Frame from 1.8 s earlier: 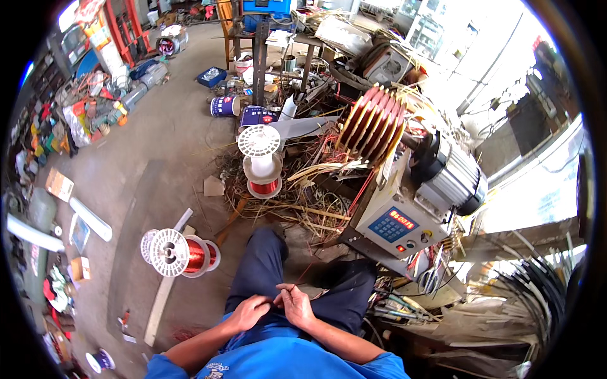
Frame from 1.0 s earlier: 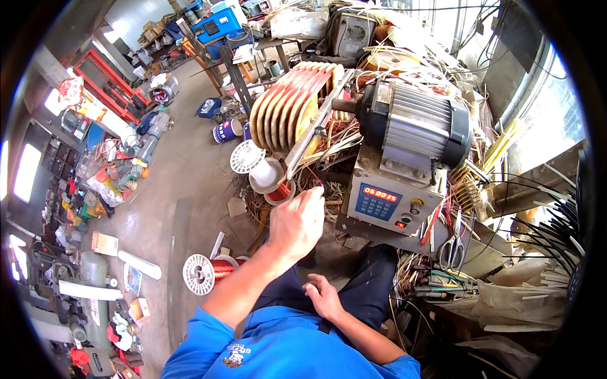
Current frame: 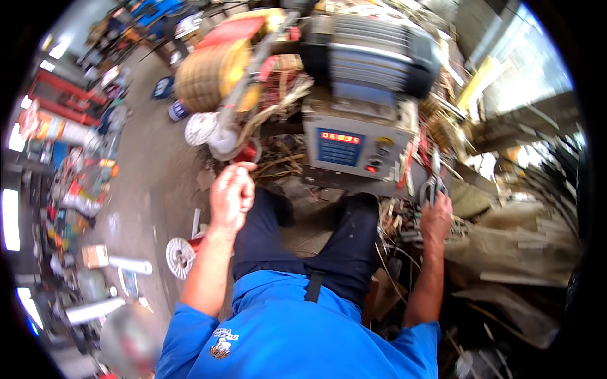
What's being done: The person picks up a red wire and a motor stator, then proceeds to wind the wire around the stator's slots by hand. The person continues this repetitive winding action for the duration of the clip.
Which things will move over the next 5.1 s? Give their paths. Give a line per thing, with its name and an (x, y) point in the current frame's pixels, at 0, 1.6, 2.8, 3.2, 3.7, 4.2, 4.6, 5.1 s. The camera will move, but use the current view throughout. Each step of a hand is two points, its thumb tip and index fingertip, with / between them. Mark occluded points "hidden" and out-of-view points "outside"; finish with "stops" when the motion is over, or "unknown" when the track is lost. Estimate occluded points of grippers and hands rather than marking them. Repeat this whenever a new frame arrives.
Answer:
large metal scissors: (434, 182) (261, 245) (416, 174) (407, 181) (407, 181) hidden hidden hidden
long strands of red copper wire: hidden (244, 237) (267, 236) (266, 239) (289, 238) (254, 267) (221, 294) (177, 327)
left hand: (242, 171)/(251, 167) (247, 241)/(253, 239) (267, 241)/(271, 238) (262, 244)/(265, 242) (268, 249)/(272, 249) (234, 267)/(238, 267) (219, 256)/(218, 250) (119, 272)/(115, 264)
right hand: (431, 205)/(439, 194) (277, 256)/(286, 248) (428, 178)/(435, 169) (315, 247)/(316, 235) (310, 248)/(310, 241) (318, 249)/(322, 246) (296, 239)/(295, 233) (171, 299)/(179, 299)

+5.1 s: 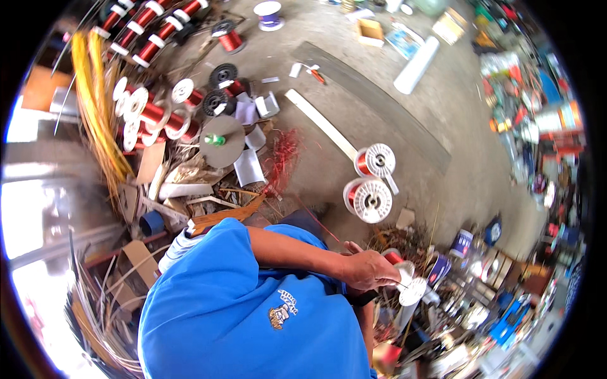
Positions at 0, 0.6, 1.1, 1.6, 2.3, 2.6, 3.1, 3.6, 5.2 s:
long strands of red copper wire: (327, 230) (381, 121) (339, 44) outside outside outside outside hidden hidden
left hand: (387, 285)/(395, 282) (341, 132)/(336, 124) (274, 63)/(266, 63) (243, 9)/(242, 15) (203, 31)/(203, 34) (202, 46)/(204, 49) (182, 26)/(184, 29) outside/(131, 1) (306, 42)/(308, 45)
right hand: (347, 253)/(343, 245) (461, 96)/(451, 93) (398, 1)/(391, 2) outside outside outside outside (227, 0)/(231, 1) unknown

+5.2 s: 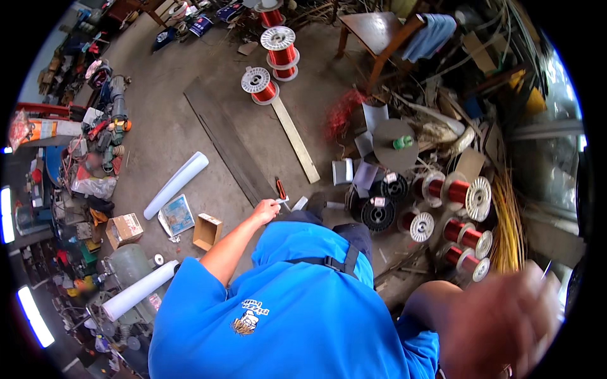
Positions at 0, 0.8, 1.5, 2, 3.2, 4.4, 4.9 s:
left hand: (281, 209)/(280, 209) (269, 92)/(266, 95) (270, 41)/(274, 42) (274, 33)/(279, 33) outside outside outside

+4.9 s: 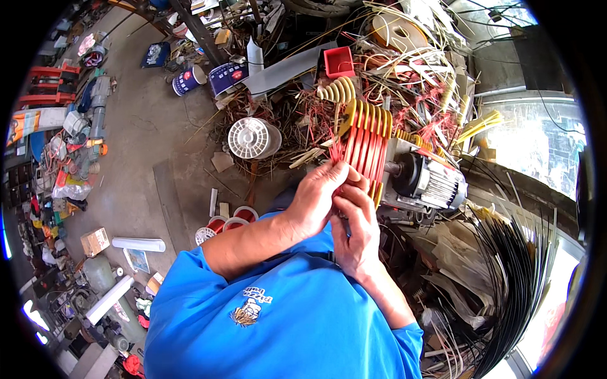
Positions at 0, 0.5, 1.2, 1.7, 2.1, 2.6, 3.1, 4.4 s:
small bunch of red tie strings: (340, 175) (347, 191) (334, 200) (314, 154) (323, 146) (322, 150) (338, 155) hidden
left hand: (342, 165)/(358, 179) (350, 203)/(349, 216) (339, 208)/(342, 201) (329, 156)/(331, 154) (336, 147)/(341, 145) (336, 154)/(337, 145) (337, 162)/(334, 161) (326, 145)/(327, 148)
right hand: (341, 217)/(344, 200) (360, 185)/(359, 174) (390, 181)/(389, 186) (368, 176)/(375, 174) (368, 155)/(373, 152) (363, 157)/(366, 154) (364, 158)/(364, 162) (339, 151)/(342, 151)

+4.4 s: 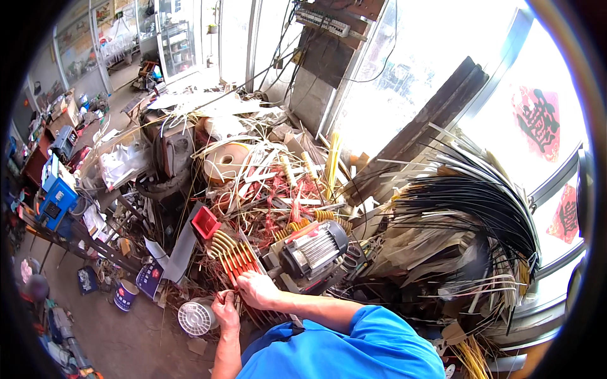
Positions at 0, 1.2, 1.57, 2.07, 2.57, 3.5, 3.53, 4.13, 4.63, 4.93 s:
small bunch of red tie strings: hidden hidden (230, 295) (232, 306) (236, 317) (237, 296) (237, 296) (231, 307) stops
left hand: (230, 293)/(233, 294) (231, 297)/(236, 299) (240, 293)/(242, 291) (241, 306)/(250, 307) (242, 313)/(254, 308) (241, 294)/(233, 285) (241, 294)/(233, 287) (235, 300)/(233, 298) stops
right hand: (240, 291)/(242, 289) (241, 293)/(238, 285) (248, 292)/(247, 290) (234, 294)/(231, 293) (254, 260)/(256, 263) (254, 278)/(257, 277) stops

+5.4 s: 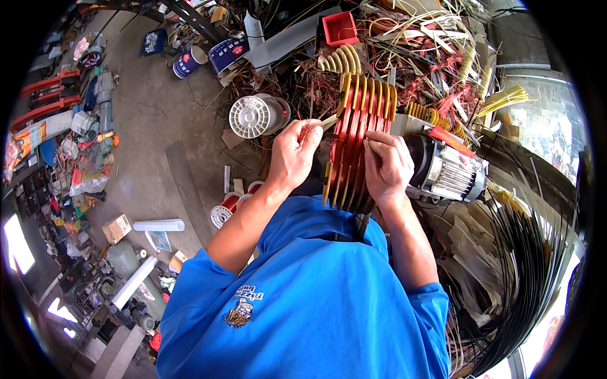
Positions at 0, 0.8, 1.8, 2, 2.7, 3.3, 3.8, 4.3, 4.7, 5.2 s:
small bunch of red tie strings: (303, 135) (320, 105) (310, 116) (335, 127) (336, 117) (331, 147) (333, 148) (333, 149) (330, 135) (346, 145)
left hand: (319, 130)/(319, 126) (335, 110)/(344, 106) (336, 123)/(332, 111) (345, 133)/(344, 117) (343, 124)/(338, 125) (345, 151)/(344, 149) (339, 148)/(341, 142) (337, 151)/(340, 141) (340, 140)/(336, 129) (340, 142)/(352, 129)
right hand: (368, 145)/(373, 144) (368, 139)/(372, 140) (381, 120)/(384, 127) (384, 116)/(388, 122) (370, 127)/(373, 129) (350, 153)/(356, 151) (354, 153)/(359, 154) (356, 146)/(363, 145) (345, 161)/(348, 156) (349, 162)/(351, 158)

